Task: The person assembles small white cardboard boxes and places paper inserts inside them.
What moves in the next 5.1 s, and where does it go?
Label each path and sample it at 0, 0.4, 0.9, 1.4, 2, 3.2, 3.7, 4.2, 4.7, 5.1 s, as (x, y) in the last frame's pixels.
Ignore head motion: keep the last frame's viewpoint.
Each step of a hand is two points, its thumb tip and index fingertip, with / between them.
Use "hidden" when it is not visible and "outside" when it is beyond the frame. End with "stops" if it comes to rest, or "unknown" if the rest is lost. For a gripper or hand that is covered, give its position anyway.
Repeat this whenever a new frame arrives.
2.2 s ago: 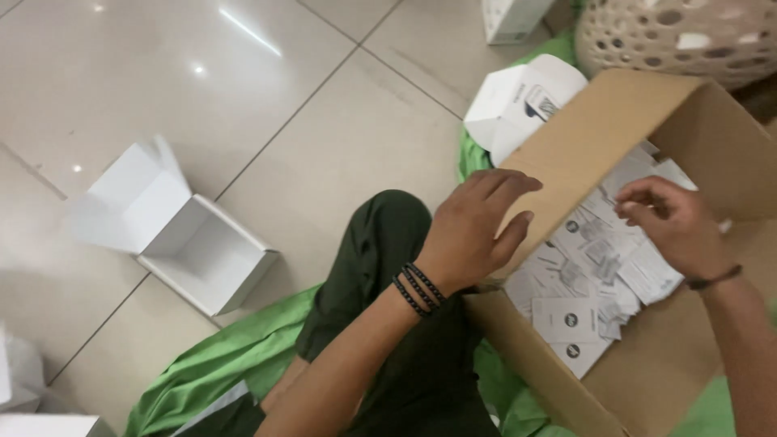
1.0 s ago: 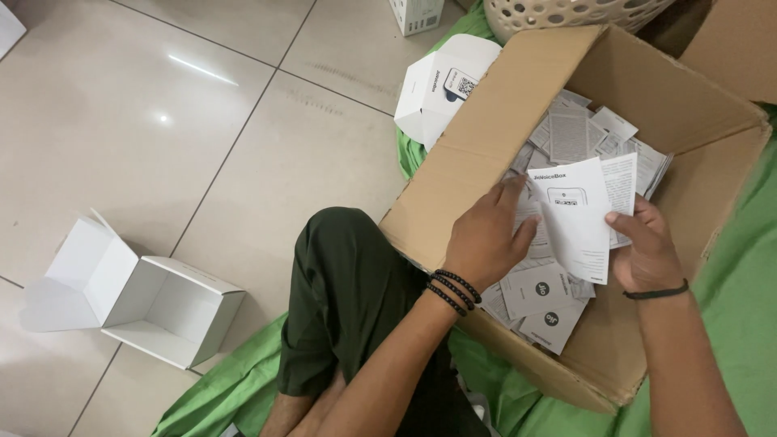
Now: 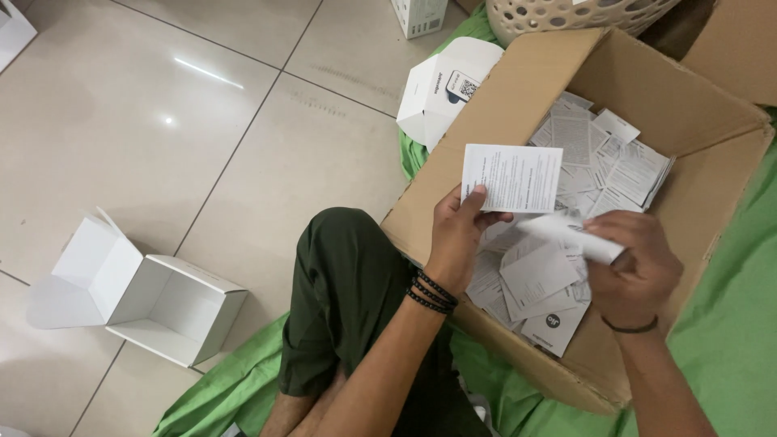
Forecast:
white cardboard box with hinged lid: (170, 307) (170, 307) (170, 307) (170, 307) (170, 307) (228, 294) (232, 234) (232, 234) hidden hidden
white printed instruction leaflet: (512, 178) (529, 247) (506, 184) (513, 186) (406, 251) hidden hidden hidden hidden hidden
white Jio warranty card: (573, 239) (538, 225) (517, 202) (505, 223) (379, 215) (206, 344) hidden hidden hidden hidden
left hand: (485, 189)/(501, 186) (518, 224)/(528, 210) (514, 211)/(518, 193) (487, 212)/(468, 174) (359, 224)/(337, 183) (169, 369)/(154, 370) outside outside outside outside
right hand: (589, 239)/(589, 233) (588, 239)/(577, 221) (531, 242)/(541, 197) (558, 232)/(545, 213) (480, 205)/(481, 190) (201, 333)/(169, 315) outside outside outside outside

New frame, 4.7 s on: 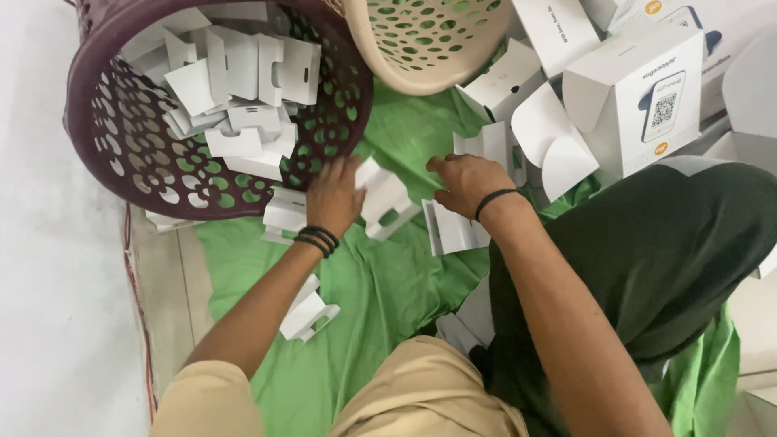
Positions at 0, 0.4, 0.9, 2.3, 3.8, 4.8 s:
narrow folded white cardboard insert: (284, 215) (304, 221) (377, 183) outside hidden hidden
slotted white cardboard insert: (385, 200) (398, 179) stops
left hand: (364, 194)/(357, 160) (315, 220)/(321, 179) (379, 179)/(384, 140) outside outside outside
right hand: (438, 198)/(432, 167) (436, 195)/(430, 166) (450, 172)/(450, 141) outside (579, 117)/(580, 99) outside

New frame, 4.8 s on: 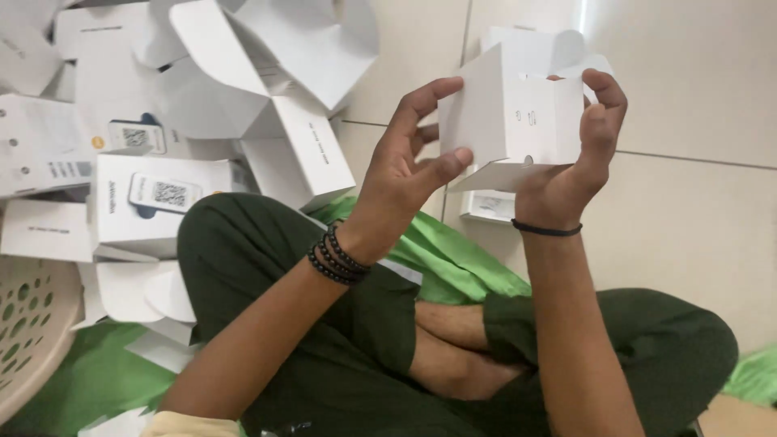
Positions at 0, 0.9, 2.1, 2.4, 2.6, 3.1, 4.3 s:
white cardboard box with hinged lid: (504, 194) (537, 162) (530, 167) (531, 173) (529, 175) stops
large folded white cardboard insert: (510, 119) (552, 160) (525, 159) (530, 168) stops
left hand: (458, 150)/(446, 79) (499, 188)/(507, 116) (490, 167)/(506, 145) (492, 178)/(508, 158) (497, 183)/(506, 163) (496, 196)/(509, 130) (494, 199)/(504, 130)
right hand: (600, 111)/(584, 84) (586, 145)/(590, 132) (542, 172)/(530, 155) (546, 173)/(556, 139) (547, 177)/(549, 144) (556, 178)/(560, 141) (550, 175)/(568, 136)

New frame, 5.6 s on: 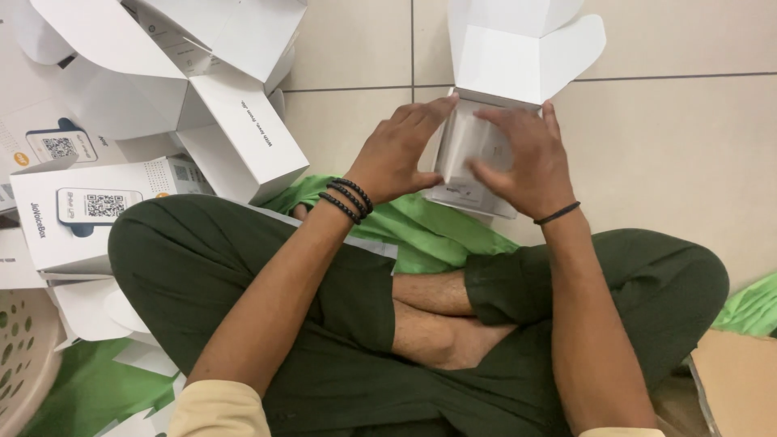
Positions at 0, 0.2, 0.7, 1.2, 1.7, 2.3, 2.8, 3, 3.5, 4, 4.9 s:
white cardboard box with hinged lid: (488, 152) (489, 150) (484, 152) (482, 153) (484, 148) (486, 142) (492, 150) (494, 155) (499, 152) (499, 152) (510, 156)
large folded white cardboard insert: (480, 146) (482, 146) (477, 148) (478, 141) (481, 140) (478, 140) (478, 141) (479, 146) (485, 142) (484, 143) (492, 159)
left hand: (438, 179)/(457, 97) (441, 180)/(456, 107) (448, 179)/(463, 107) (470, 175)/(464, 102) (470, 175)/(451, 106) (466, 173)/(463, 95) (453, 175)/(453, 104) (453, 179)/(457, 108) (452, 189)/(454, 115) (462, 193)/(452, 117) (468, 212)/(459, 119)
right hand: (474, 169)/(485, 113) (496, 142)/(493, 119) (487, 127)/(482, 115) (493, 126)/(490, 108) (500, 137)/(495, 115) (464, 175)/(474, 103) (449, 170)/(478, 102) (463, 176)/(486, 110) (459, 170)/(479, 100) (468, 173)/(482, 103) (473, 185)/(480, 123)

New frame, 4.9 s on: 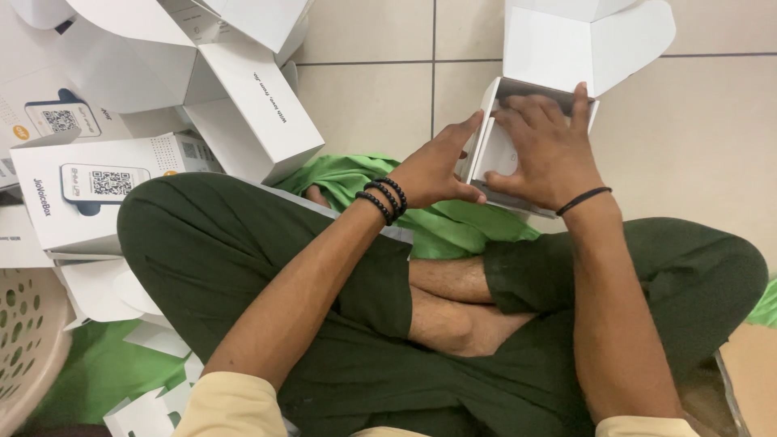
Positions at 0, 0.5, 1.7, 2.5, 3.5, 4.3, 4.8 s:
white cardboard box with hinged lid: (532, 144) (523, 135) (543, 123) (547, 125) (542, 66) (536, 76) (518, 59)
large folded white cardboard insert: (512, 148) (509, 117) hidden hidden hidden hidden hidden
left hand: (485, 204)/(478, 104) (470, 182)/(475, 108) (478, 40)/(499, 58) (496, 60)/(504, 62) (476, 54)/(480, 42) (497, 80)/(469, 35) (487, 118)/(468, 43)
right hand: (491, 175)/(501, 108) (511, 144)/(522, 101) (649, 68)/(614, 91) (652, 75)/(602, 75) (654, 74)/(622, 72) (604, 84)/(604, 66) (533, 119)/(582, 64)

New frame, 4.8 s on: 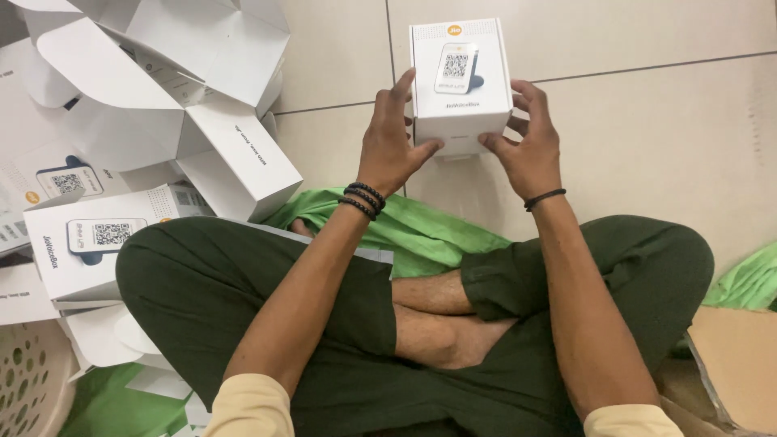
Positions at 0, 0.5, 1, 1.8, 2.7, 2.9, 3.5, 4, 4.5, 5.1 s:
white cardboard box with hinged lid: (460, 87) (466, 117) (450, 87) outside hidden hidden hidden hidden hidden hidden
white cardboard box with hinged lid: hidden hidden hidden hidden outside outside outside outside (458, 141) (453, 152)
left hand: (438, 141)/(410, 80) (441, 116)/(421, 67) (432, 135)/(418, 97) (396, 93)/(397, 94) (477, 144)/(474, 126) (532, 147)/(529, 120) (667, 145)/(656, 86) (557, 99)/(525, 77) (397, 147)/(393, 134) (392, 144)/(384, 131)
right hand: (479, 137)/(512, 85) (489, 118)/(520, 70) (482, 135)/(493, 89) (406, 73)/(415, 7) (552, 101)/(577, 68) (607, 60)/(640, 36) outside (599, 82)/(601, 80) (461, 209)/(457, 184) (447, 213)/(440, 187)

